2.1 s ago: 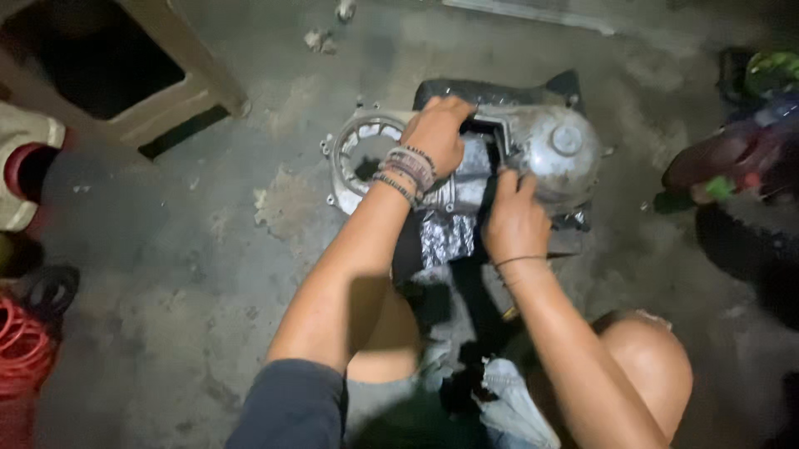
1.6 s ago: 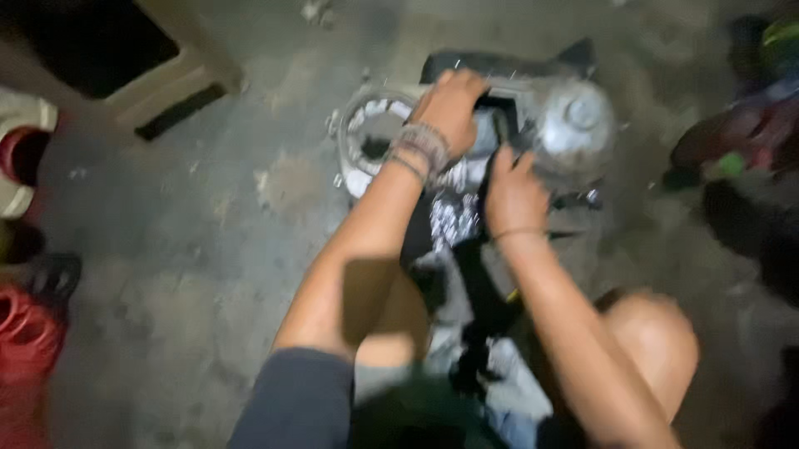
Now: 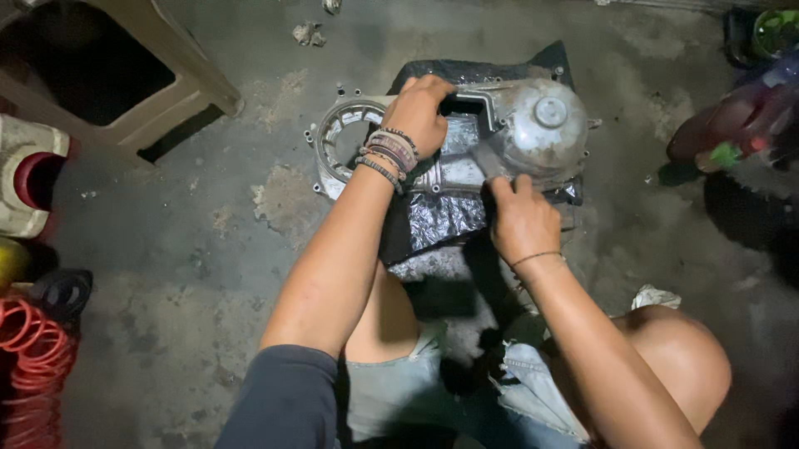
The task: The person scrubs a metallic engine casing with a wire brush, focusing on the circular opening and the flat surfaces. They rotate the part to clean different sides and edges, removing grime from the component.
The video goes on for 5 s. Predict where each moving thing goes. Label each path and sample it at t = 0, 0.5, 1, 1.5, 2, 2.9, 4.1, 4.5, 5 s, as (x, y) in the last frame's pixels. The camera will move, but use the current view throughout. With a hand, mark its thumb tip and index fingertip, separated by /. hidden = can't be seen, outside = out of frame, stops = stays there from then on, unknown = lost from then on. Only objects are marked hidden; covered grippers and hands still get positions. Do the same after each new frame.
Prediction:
flat metal scraper: (492, 171) (487, 170) (495, 160) (502, 160) (499, 152) (448, 145) (460, 168) (447, 147) (469, 154)
left hand: (432, 115)/(455, 89) (424, 115)/(446, 83) (436, 120)/(448, 81) (439, 119)/(433, 81) (431, 128)/(428, 92) (424, 133)/(421, 96) (418, 129)/(416, 93) (419, 132)/(418, 95) (427, 129)/(424, 93)
right hand: (506, 212)/(499, 191) (495, 213)/(495, 186) (509, 196)/(507, 162) (509, 202)/(516, 182) (491, 163)/(495, 144) (451, 170)/(452, 140) (457, 188)/(450, 159) (444, 156)/(443, 139) (480, 183)/(474, 161)

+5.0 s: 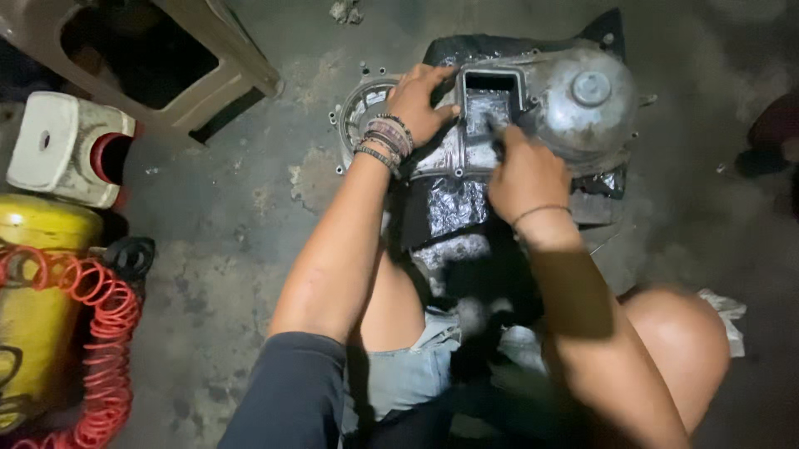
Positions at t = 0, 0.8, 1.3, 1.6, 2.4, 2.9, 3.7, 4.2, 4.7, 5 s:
flat metal scraper: (498, 135) (518, 134) (531, 146) (527, 144) (528, 136) (531, 147) (539, 202) (568, 187) (625, 149) (627, 141)
right hand: (508, 166)/(503, 142) (519, 175)/(518, 149) (540, 189)/(541, 164) (541, 182)/(541, 160) (540, 180)/(529, 139) (540, 169)/(533, 143) (536, 227)/(538, 201) (580, 188)/(576, 178) (644, 168)/(653, 154) (653, 160)/(638, 132)

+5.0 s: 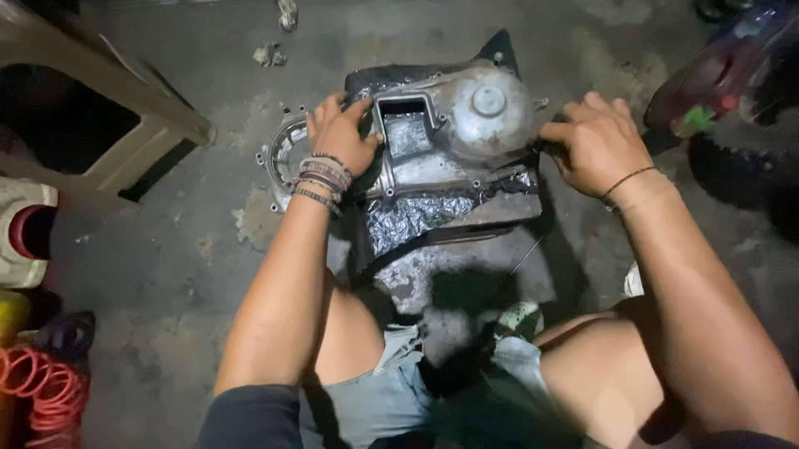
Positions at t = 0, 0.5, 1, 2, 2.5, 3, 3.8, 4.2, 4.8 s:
silver metal engine casing: (399, 142) (401, 142) (398, 140) (403, 144) (403, 144) (402, 143) (415, 142) stops
flat metal scraper: (532, 146) (533, 149) (535, 147) (446, 160) (435, 165) (424, 176) (443, 199) (438, 192) (505, 188)
left hand: (378, 138)/(368, 103) (379, 141)/(368, 103) (373, 141)/(361, 106) (381, 141)/(370, 110) (380, 141)/(371, 111) (382, 140)/(371, 111) (306, 142)/(291, 123) stops
right hand: (556, 160)/(539, 137) (545, 154)/(541, 147) (559, 151)/(553, 141) (463, 157)/(456, 153) (453, 169)/(451, 166) (448, 184)/(439, 174) (452, 206)/(458, 198) (455, 201)/(455, 187) (523, 200)/(531, 190)

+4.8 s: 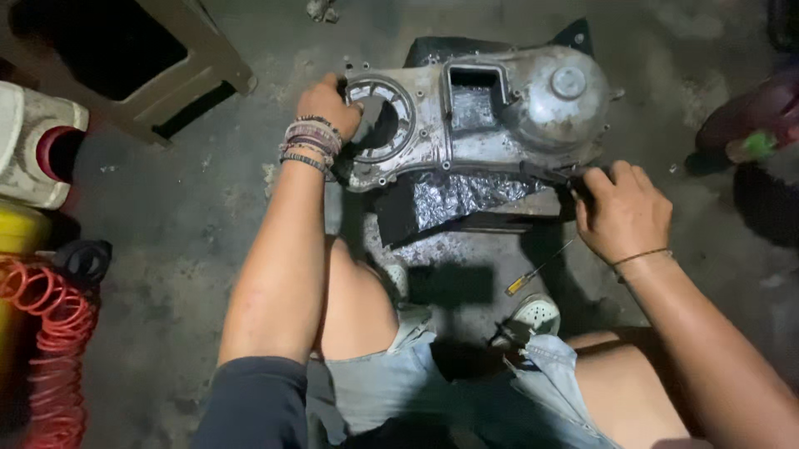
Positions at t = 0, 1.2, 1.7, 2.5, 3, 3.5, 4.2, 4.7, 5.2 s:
flat metal scraper: (562, 178) (446, 162) (421, 169) (401, 191) (393, 198) (389, 199) (383, 196) (390, 199) (379, 215)
left hand: (359, 103)/(345, 84) (328, 101)/(333, 79) (332, 112)/(330, 87) (327, 134)/(321, 122) (346, 139)/(323, 119) (351, 143)/(325, 117) (357, 145)/(320, 124) (359, 153)/(327, 135) (356, 153)/(328, 132)
right hand: (579, 193)/(590, 184) (463, 168)/(463, 154) (427, 165)/(437, 154) (416, 201)/(418, 187) (409, 209)/(403, 196) (410, 215)/(394, 196) (401, 213)/(387, 199) (408, 211)/(391, 198) (397, 223)/(382, 214)

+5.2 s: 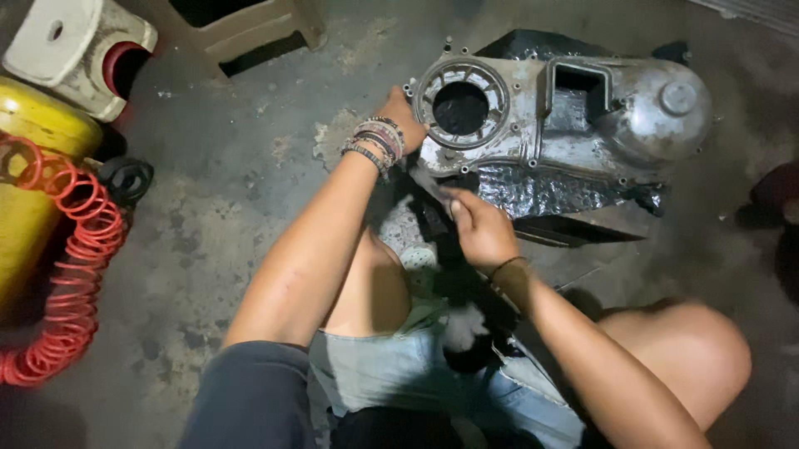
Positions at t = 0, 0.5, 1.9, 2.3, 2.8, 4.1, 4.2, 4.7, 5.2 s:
flat metal scraper: (438, 192) (466, 188) (434, 139) (414, 102) (443, 135) (532, 111) (530, 105) (502, 114) (497, 113)
left hand: (426, 127)/(401, 101) (404, 109)/(407, 115) (381, 62)/(393, 81) (377, 69)/(383, 90) (391, 69)/(391, 97) (415, 106)/(397, 103) (419, 105)/(400, 100) (416, 106)/(399, 96) (411, 105)/(400, 99)
right hand: (455, 204)/(441, 192) (479, 206)/(472, 194) (451, 151)/(444, 134) (429, 99)/(427, 88) (457, 152)/(475, 143) (542, 137)/(554, 125) (535, 131)/(545, 117) (502, 129)/(510, 109) (501, 126)/(504, 114)

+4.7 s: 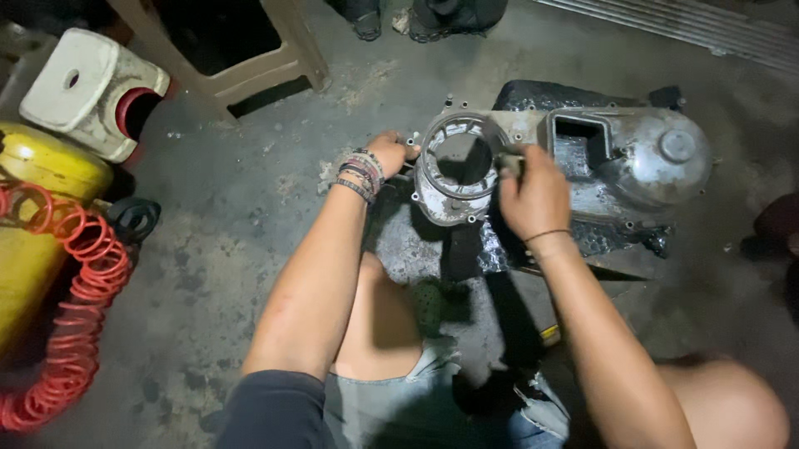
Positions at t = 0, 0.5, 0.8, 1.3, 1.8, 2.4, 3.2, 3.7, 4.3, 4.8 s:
flat metal scraper: (506, 161) (500, 159) (503, 147) (507, 149) (491, 142) (473, 148) (603, 210) (592, 274) (581, 281) (547, 273)
left hand: (420, 149)/(403, 138) (415, 148)/(404, 141) (416, 151)/(405, 143) (418, 151)/(403, 144) (419, 142)/(404, 135) (416, 141)/(406, 141) (414, 142)/(396, 121) (565, 207)/(565, 185) (557, 206)/(555, 189) (540, 201)/(535, 180)
right hand: (506, 175)/(513, 156) (505, 172)/(508, 160) (523, 150)/(519, 145) (524, 154)/(525, 143) (493, 156)/(497, 141) (484, 165)/(487, 150) (616, 230)/(615, 207) (580, 318)/(593, 278) (570, 324)/(579, 288) (544, 316)/(541, 284)

